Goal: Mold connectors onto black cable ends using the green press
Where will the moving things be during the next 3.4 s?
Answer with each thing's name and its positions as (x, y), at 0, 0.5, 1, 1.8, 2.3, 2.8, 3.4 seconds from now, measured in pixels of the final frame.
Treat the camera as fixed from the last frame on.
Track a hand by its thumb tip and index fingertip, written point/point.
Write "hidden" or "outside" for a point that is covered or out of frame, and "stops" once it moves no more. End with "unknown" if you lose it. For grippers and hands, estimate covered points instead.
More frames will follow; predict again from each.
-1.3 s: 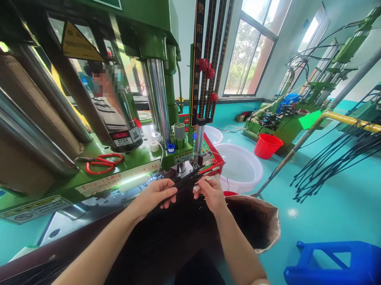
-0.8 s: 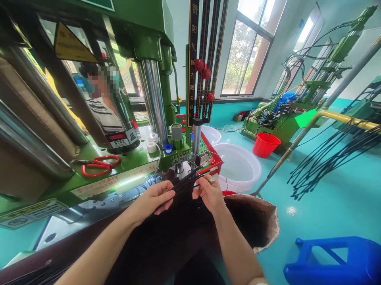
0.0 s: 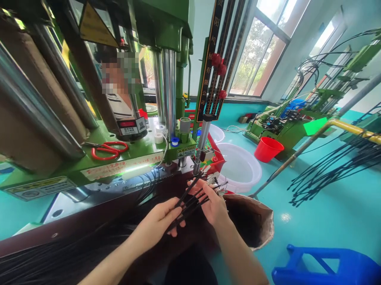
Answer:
bunch of black cables with metal tips: (188, 203) (190, 224) (183, 219) (149, 215) (171, 216) (177, 218) (171, 210)
slotted metal mold bar: hidden hidden hidden (156, 179) (180, 193) (185, 194) (186, 194)
left hand: (185, 206)/(184, 214) (186, 245)/(185, 257) (187, 217)/(191, 230) (158, 208)/(161, 214) (181, 214)/(178, 219) (188, 219)/(184, 225) (179, 210)/(180, 216)
right hand: (204, 183)/(195, 180) (196, 204)/(186, 206) (179, 198)/(166, 188) (178, 181)/(173, 179) (191, 213)/(188, 208) (194, 207)/(187, 201) (194, 207)/(189, 200)

